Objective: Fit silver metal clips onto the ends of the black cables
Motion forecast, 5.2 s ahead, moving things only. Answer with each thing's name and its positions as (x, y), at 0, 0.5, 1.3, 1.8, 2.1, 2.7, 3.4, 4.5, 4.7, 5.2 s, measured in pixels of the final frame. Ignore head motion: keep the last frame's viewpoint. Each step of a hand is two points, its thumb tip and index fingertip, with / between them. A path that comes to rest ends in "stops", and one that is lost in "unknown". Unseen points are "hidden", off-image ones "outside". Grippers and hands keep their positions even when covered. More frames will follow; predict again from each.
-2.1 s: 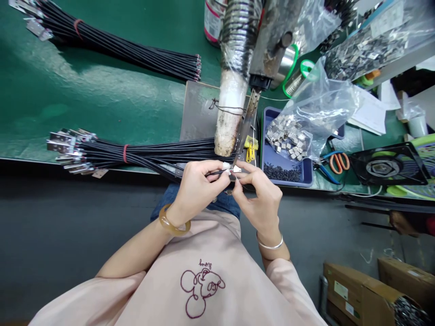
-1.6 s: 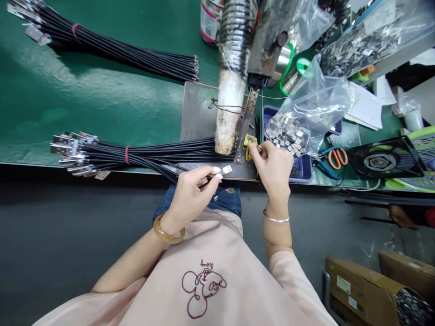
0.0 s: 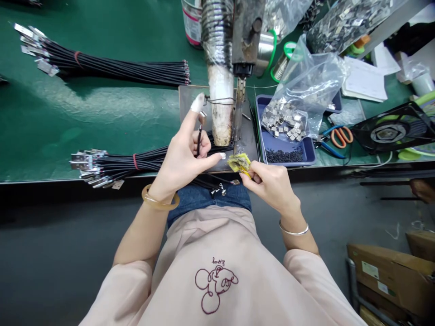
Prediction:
yellow clip with sponge: (241, 164) (251, 154) (251, 136) stops
black cable with silver plug: (199, 140) (203, 128) (169, 170) (176, 172) (175, 169) stops
silver metal clip: (203, 116) (212, 107) (240, 167) (238, 159) (238, 155) stops
left hand: (223, 160)/(217, 114) (216, 147)/(220, 100) (229, 169)/(230, 170) (230, 164)/(234, 165) (228, 160)/(233, 160) (228, 162)/(233, 163) (228, 161)/(233, 162) (229, 163)/(235, 165) (229, 164)/(234, 166) (229, 162)/(233, 161)
right hand: (242, 171)/(252, 180) (249, 167)/(262, 178) (260, 132)/(263, 137) (242, 164)/(241, 168) (241, 162)/(241, 166) (241, 164)/(241, 167) (241, 163)/(242, 167) (241, 164)/(240, 168) (241, 165)/(239, 169) (239, 161)/(237, 165)

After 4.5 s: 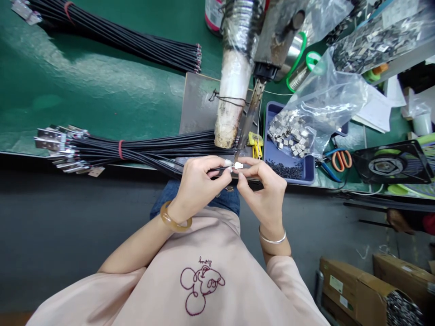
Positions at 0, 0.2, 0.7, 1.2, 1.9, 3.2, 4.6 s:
silver metal clip: (239, 166) (238, 166) (238, 164) (238, 164) (235, 170) (240, 175) (242, 186)
left hand: (227, 170)/(234, 173) (227, 171)/(232, 174) (227, 169)/(232, 169) (227, 169)/(229, 175) (228, 171)/(230, 176) (225, 180)/(234, 181) (229, 185)/(232, 192)
right hand: (240, 174)/(239, 179) (240, 176)/(237, 179) (239, 171)/(236, 175) (239, 174)/(236, 177) (237, 175)/(236, 180) (244, 170)/(246, 175) (274, 161)/(275, 162)

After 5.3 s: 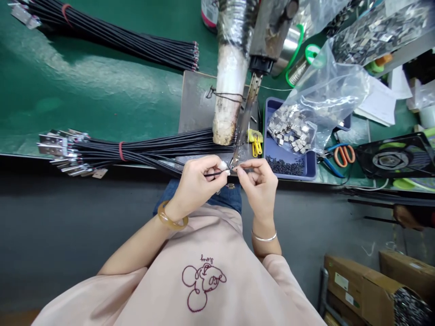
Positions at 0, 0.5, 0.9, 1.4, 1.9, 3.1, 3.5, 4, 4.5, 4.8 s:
silver metal clip: (234, 166) (235, 165) (235, 168) (236, 176) (235, 167) (236, 164) (236, 168) (234, 167) (236, 167) (236, 185)
left hand: (225, 172)/(222, 177) (225, 174)/(223, 180) (225, 176)/(223, 181) (228, 172)/(227, 180) (231, 167)/(227, 172) (232, 164)/(229, 170) (231, 169)/(229, 174) (229, 167)/(227, 172) (232, 167)/(229, 173) (227, 182)/(227, 190)
right hand: (238, 169)/(239, 168) (235, 173)/(235, 172) (242, 171)/(241, 166) (260, 176)/(255, 168) (241, 171)/(238, 174) (241, 168)/(241, 172) (242, 172)/(242, 177) (237, 167)/(236, 172) (243, 168)/(242, 172) (316, 186)/(309, 183)

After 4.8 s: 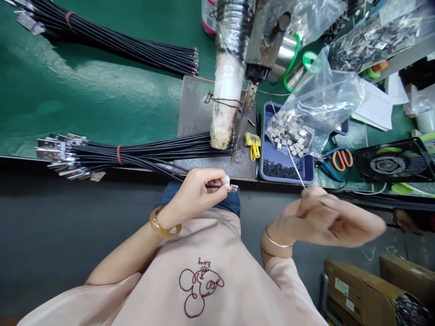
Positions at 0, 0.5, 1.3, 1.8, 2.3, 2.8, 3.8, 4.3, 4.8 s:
bundle of black cables with red band: (131, 154) (131, 156) (129, 160) (131, 159) (130, 160) (131, 162) (130, 169) stops
silver metal clip: hidden hidden (246, 170) (232, 169) (237, 168) (239, 172) (236, 165) stops
left hand: (225, 185)/(224, 194) (211, 157)/(217, 157) (222, 177)/(227, 184) (228, 175)/(229, 179) (228, 184)/(230, 188) (225, 173)/(226, 177) (228, 170)/(225, 178) stops
right hand: (311, 191)/(305, 188) (280, 152)/(281, 154) (252, 173)/(252, 177) (235, 175)/(232, 177) (242, 174)/(239, 174) (243, 177)/(243, 178) (238, 179)/(237, 184) (236, 177)/(234, 185) (235, 178)/(234, 187)

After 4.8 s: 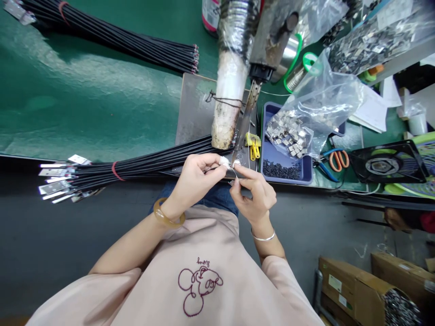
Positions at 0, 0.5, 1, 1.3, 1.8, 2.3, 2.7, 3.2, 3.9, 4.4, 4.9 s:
right hand: (236, 178)/(235, 187) (236, 180)/(235, 188) (239, 173)/(239, 178) (240, 174)/(240, 180) (240, 175)/(240, 182) (239, 175)/(239, 182) (239, 178)/(239, 184) (237, 173)/(235, 179) (239, 174)/(239, 179) (237, 172)/(236, 177) (238, 177)/(235, 182)

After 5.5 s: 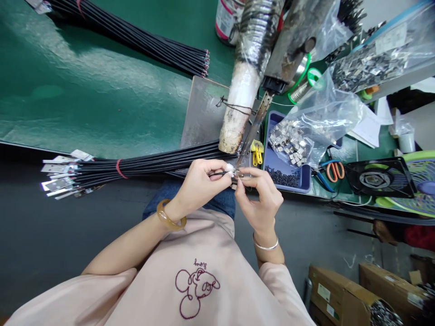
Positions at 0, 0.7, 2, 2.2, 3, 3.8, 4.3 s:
left hand: (231, 177)/(232, 182) (225, 183)/(230, 186) (232, 179)/(231, 185) (231, 177)/(229, 182) (232, 180)/(228, 184) (234, 180)/(234, 182) (236, 177)/(235, 180)
right hand: (240, 182)/(239, 187) (242, 178)/(242, 181) (272, 168)/(272, 169) (282, 167)/(282, 169) (243, 173)/(239, 179) (269, 178)/(269, 176) (243, 176)/(243, 180)

